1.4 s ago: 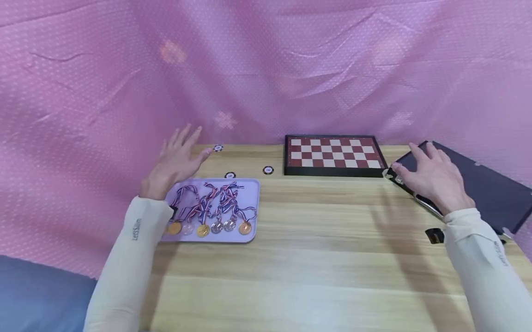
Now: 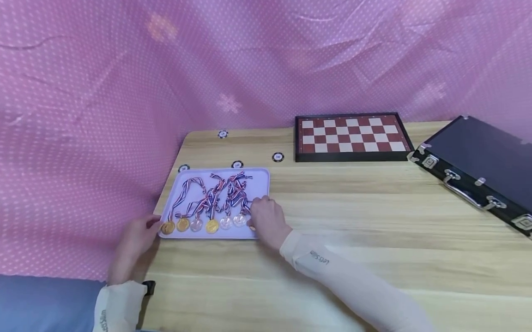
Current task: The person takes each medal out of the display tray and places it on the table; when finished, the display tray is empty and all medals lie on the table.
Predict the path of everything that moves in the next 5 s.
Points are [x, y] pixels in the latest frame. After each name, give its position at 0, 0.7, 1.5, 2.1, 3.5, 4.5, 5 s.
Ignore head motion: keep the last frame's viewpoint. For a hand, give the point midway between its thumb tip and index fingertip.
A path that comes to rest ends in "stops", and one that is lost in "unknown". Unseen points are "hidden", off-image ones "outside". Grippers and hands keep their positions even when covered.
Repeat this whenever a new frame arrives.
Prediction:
bronze medal with striped ribbon: [255, 226] [255, 226] [283, 192] [394, 172] [433, 244] stops
silver medal with striped ribbon: [239, 220] [239, 220] [239, 220] [239, 220] [239, 220] [249, 222] [247, 214]
right hand: [249, 216] [252, 217] [279, 184] [388, 164] unknown

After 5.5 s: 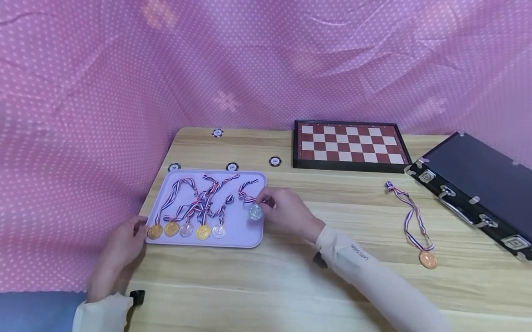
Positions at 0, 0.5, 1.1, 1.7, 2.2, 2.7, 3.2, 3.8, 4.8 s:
silver medal with striped ribbon: [255, 212] [369, 142] [377, 234] [384, 246] stops
silver medal with striped ribbon: [219, 231] [219, 231] [219, 231] [219, 231] [219, 231] [219, 231] [221, 233] [226, 232] [249, 214]
right hand: [257, 204] [368, 141] [374, 226] [379, 239] [278, 207] [213, 227] [217, 230] [224, 219] [246, 205]

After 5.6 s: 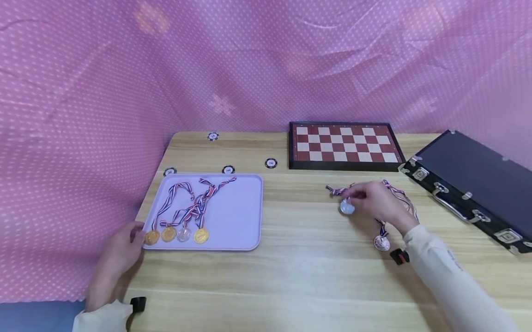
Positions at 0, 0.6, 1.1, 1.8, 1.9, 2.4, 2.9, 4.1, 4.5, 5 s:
silver medal with striped ribbon: [347, 207] [359, 236] stops
gold medal with striped ribbon: [201, 236] [201, 236] [201, 236] [201, 236] [201, 236] [206, 238] [216, 237] [310, 161] [331, 221] [337, 237]
right hand: [341, 198] [352, 228] [343, 218] [197, 230] [196, 235] [203, 236] [212, 230] [305, 155] [323, 210] [326, 227]

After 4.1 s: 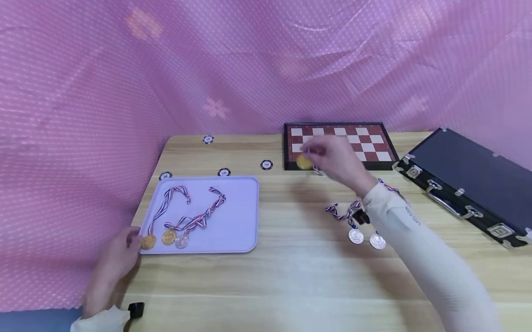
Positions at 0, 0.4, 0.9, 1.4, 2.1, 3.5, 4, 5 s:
gold medal with striped ribbon: [304, 161] [327, 220] [334, 236] stops
silver medal with striped ribbon: [181, 241] [181, 241] [181, 241] [181, 241] [181, 241] [209, 216] [248, 143] [315, 228]
right hand: [299, 156] [318, 210] [322, 226] [317, 198] [181, 230] [201, 206] [243, 137] [308, 221]

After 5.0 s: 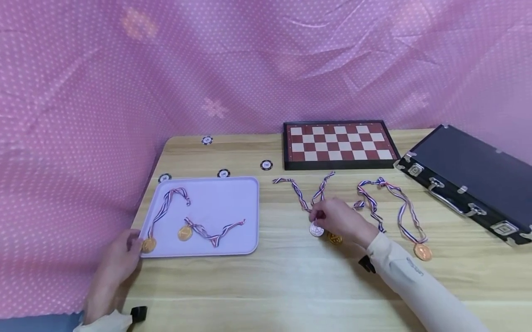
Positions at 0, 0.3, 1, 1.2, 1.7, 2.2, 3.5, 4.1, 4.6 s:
gold medal with striped ribbon: [185, 233] [185, 233] [185, 233] [185, 233] [180, 233] [184, 232] [288, 198] [300, 228] [305, 234]
right hand: [309, 222] [310, 227] [245, 223] [200, 236] [185, 228] [192, 227] [285, 193] [295, 222] [298, 227]

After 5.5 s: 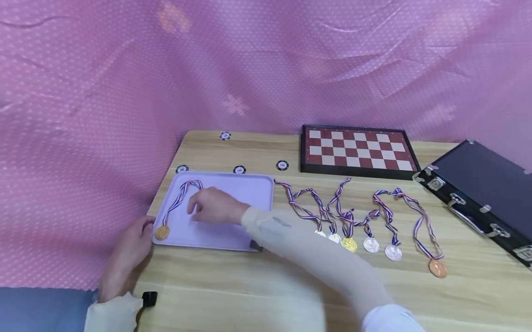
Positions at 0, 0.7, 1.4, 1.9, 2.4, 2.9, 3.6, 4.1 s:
gold medal with striped ribbon: [162, 232] [161, 234] [160, 235] [165, 234] [209, 218] [271, 153] [288, 225] [290, 233]
right hand: [190, 215] [161, 233] [157, 232] [165, 232] [202, 208] [266, 150] [282, 218] [283, 224]

